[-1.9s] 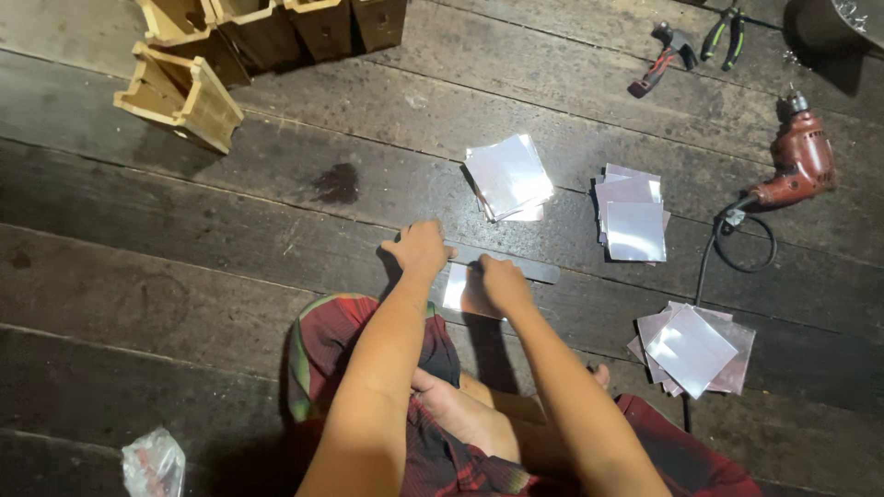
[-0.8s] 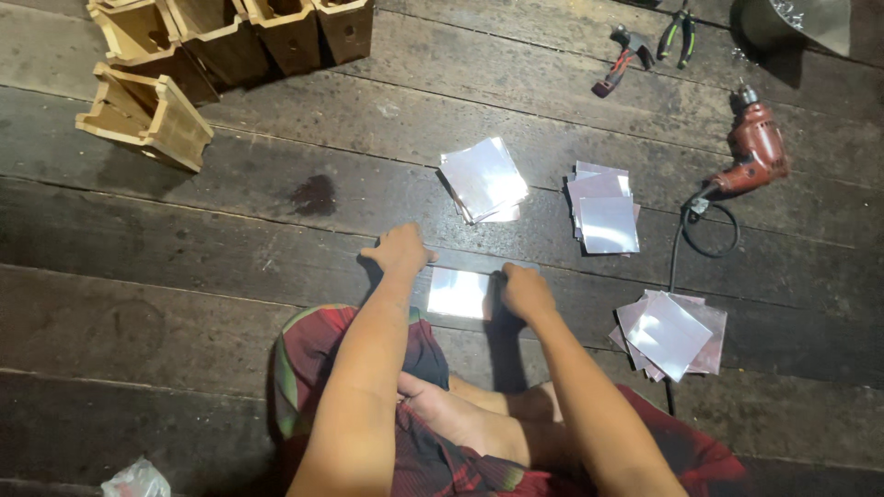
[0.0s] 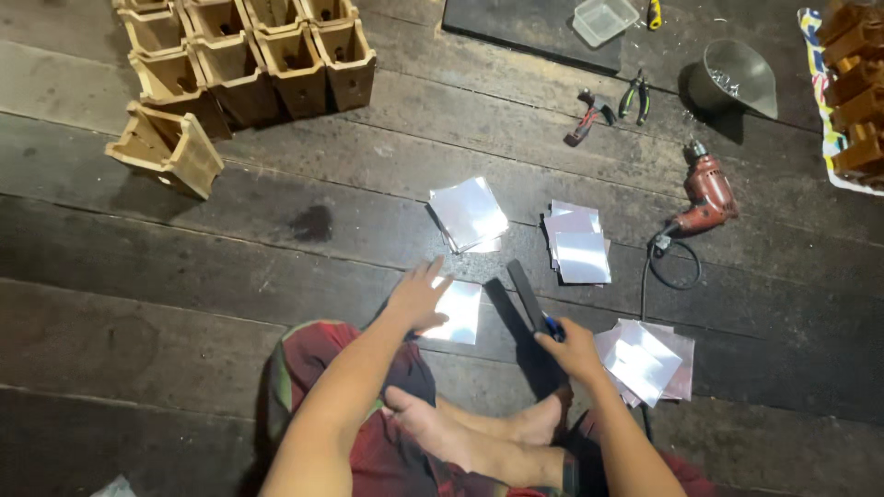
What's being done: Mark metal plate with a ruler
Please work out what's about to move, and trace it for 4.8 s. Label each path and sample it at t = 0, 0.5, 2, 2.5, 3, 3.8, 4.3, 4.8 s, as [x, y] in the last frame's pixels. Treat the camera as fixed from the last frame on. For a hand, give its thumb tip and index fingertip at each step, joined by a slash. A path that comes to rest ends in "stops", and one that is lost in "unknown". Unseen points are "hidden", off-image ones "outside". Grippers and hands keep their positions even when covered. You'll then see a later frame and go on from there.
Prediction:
steel ruler: [529, 302] [528, 297] [448, 282] [443, 287] [458, 284] [453, 281] [453, 280] [454, 289]
blue-handled scriber: [554, 327] [553, 326] [464, 290] [459, 290] [422, 287] [460, 293] [459, 294] [489, 292]
square metal plate: [450, 311] [458, 332] [439, 312] [434, 315] [428, 312] [434, 308] [434, 308] [440, 313]
left hand: [452, 318]/[448, 277] [446, 367]/[456, 313] [431, 313]/[413, 272] [404, 275]/[407, 274] [404, 272]/[404, 265] [401, 270]/[403, 264] [403, 272]/[401, 263] [414, 283]/[394, 269]
right hand: [537, 335]/[549, 326] [536, 332]/[550, 320] [464, 297]/[461, 286] [462, 304]/[452, 289] [433, 295]/[430, 295] [464, 303]/[466, 299] [462, 300]/[464, 300] [483, 300]/[488, 280]

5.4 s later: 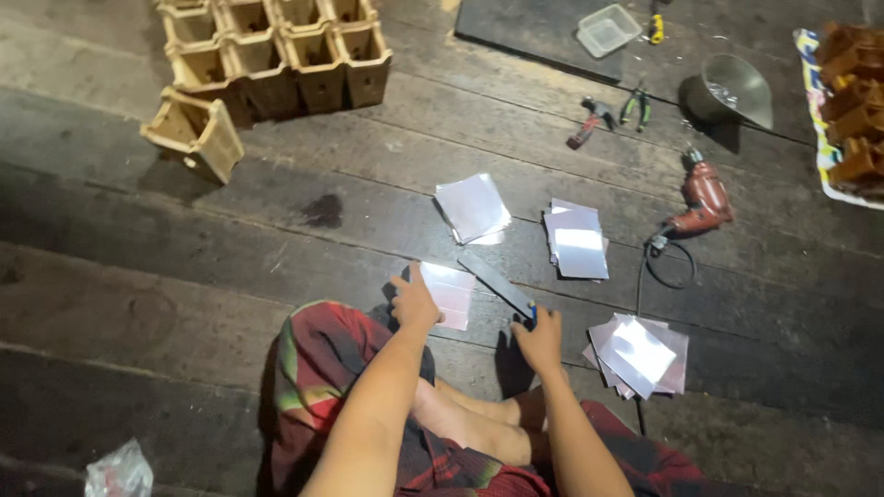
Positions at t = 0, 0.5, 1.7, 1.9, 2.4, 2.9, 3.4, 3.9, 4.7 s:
steel ruler: [500, 284] [526, 302] [496, 279] [508, 281] [561, 284] [517, 273] [481, 280] [463, 277] [459, 278]
blue-handled scriber: [533, 316] [526, 325] [527, 299] [535, 307] [571, 324] [537, 312] [514, 304] [478, 291] [476, 286]
square metal plate: [445, 295] [468, 295] [634, 374] stops
square metal plate: [472, 207] [472, 207] [469, 205] [459, 201] [453, 277] [454, 299] [452, 300] [450, 298] [444, 303]
left hand: [441, 317]/[412, 262] [477, 308]/[461, 294] [451, 202]/[433, 183] [437, 191]/[430, 186] [432, 258]/[443, 239] [448, 328]/[452, 286] [438, 321]/[439, 280] [433, 312]/[420, 267] [428, 286]/[420, 270]
right hand: [514, 323]/[531, 307] [513, 316]/[511, 312] [514, 307]/[530, 299] [523, 309]/[539, 304] [553, 316]/[569, 320] [520, 308]/[538, 308] [501, 309]/[514, 295] [482, 296]/[472, 287] [485, 286]/[473, 282]

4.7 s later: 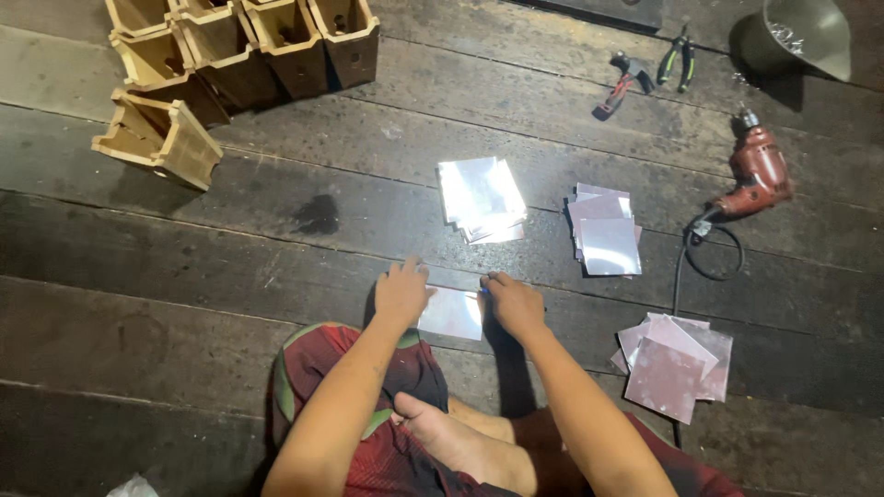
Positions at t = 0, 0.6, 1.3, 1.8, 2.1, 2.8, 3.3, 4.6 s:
steel ruler: [467, 282] [472, 280] [474, 279] [473, 276] [471, 277] [489, 290] [554, 296] [483, 273]
blue-handled scriber: [486, 290] [449, 287] [434, 278] [455, 281] [474, 284] [518, 298] [576, 324] [513, 295]
left hand: [433, 291]/[424, 272] [426, 272]/[416, 259] [423, 269]/[413, 258] [425, 270]/[415, 258] [425, 271]/[415, 261] [444, 295]/[437, 272] [461, 353]/[464, 301] [462, 319]/[445, 279]
right hand: [496, 290]/[483, 285] [460, 292]/[451, 292] [448, 280]/[446, 283] [464, 285]/[461, 286] [480, 290]/[481, 289] [513, 312]/[521, 290] [555, 330]/[575, 318] [505, 306]/[510, 283]

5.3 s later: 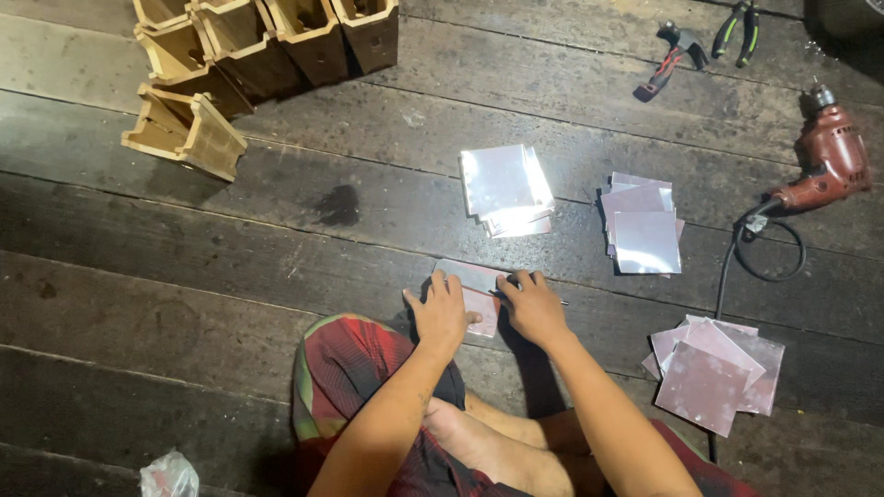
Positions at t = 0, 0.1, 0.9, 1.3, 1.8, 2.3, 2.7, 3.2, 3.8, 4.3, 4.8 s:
steel ruler: [483, 279] [483, 280] [473, 275] [475, 278] [497, 278] [499, 283] [499, 283] [497, 280] [493, 282] [514, 300] [606, 305]
blue-handled scriber: [506, 290] [505, 291] [497, 282] [496, 284] [464, 289] [451, 283] [447, 281] [480, 287] [533, 301] [559, 319] [630, 327]
square metal plate: [470, 302] [471, 303] [472, 305] [469, 306] [455, 302] [453, 306] [454, 307] [462, 305] [464, 304] [468, 304] [498, 360]
left hand: [476, 321]/[454, 286] [477, 321]/[456, 285] [474, 319]/[453, 272] [453, 283]/[444, 269] [442, 269]/[432, 260] [437, 269]/[431, 260] [437, 267]/[433, 262] [442, 275]/[431, 263] [444, 272]/[431, 259] [461, 299]/[444, 257] [481, 359]/[491, 313]
right hand: [504, 303]/[499, 286] [503, 304]/[498, 286] [496, 292]/[492, 279] [499, 295]/[492, 279] [477, 296]/[467, 289] [464, 286]/[459, 288] [462, 283]/[458, 288] [482, 299]/[486, 290] [528, 305]/[535, 294] [546, 336]/[565, 316] [610, 330]/[617, 337]

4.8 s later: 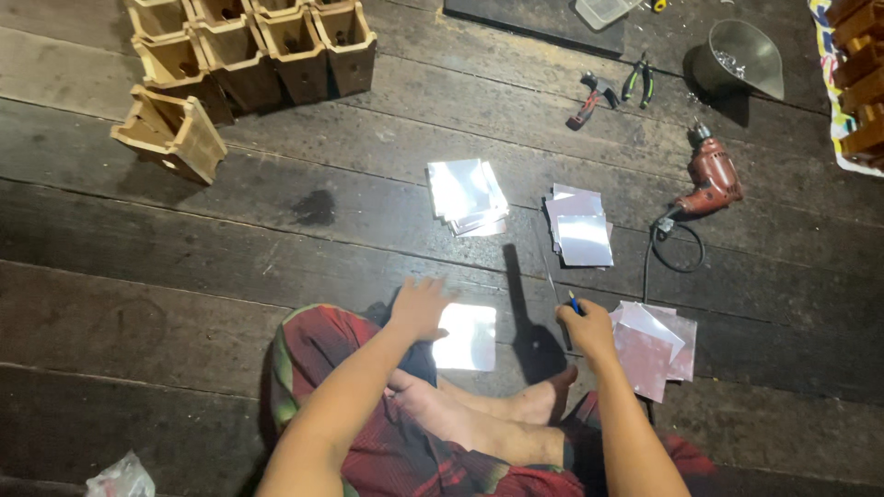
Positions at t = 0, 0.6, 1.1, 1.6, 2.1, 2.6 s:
steel ruler: [554, 289] [534, 266] [476, 267] [446, 274] [442, 270] [435, 267]
blue-handled scriber: [575, 305] [564, 304] [511, 295] [470, 287] [463, 280] [462, 275]
square metal plate: [464, 337] [454, 314] [434, 288] [433, 286] [432, 288] [428, 292]
left hand: [449, 336]/[456, 296] [452, 335]/[457, 291] [430, 305]/[435, 266] [420, 311]/[412, 271] [422, 307]/[408, 255] [415, 280]/[407, 252]
right hand: [558, 309]/[565, 316] [548, 306]/[554, 314] [493, 303]/[511, 290] [473, 299]/[468, 281] [464, 282]/[460, 275] [462, 277]/[461, 271]

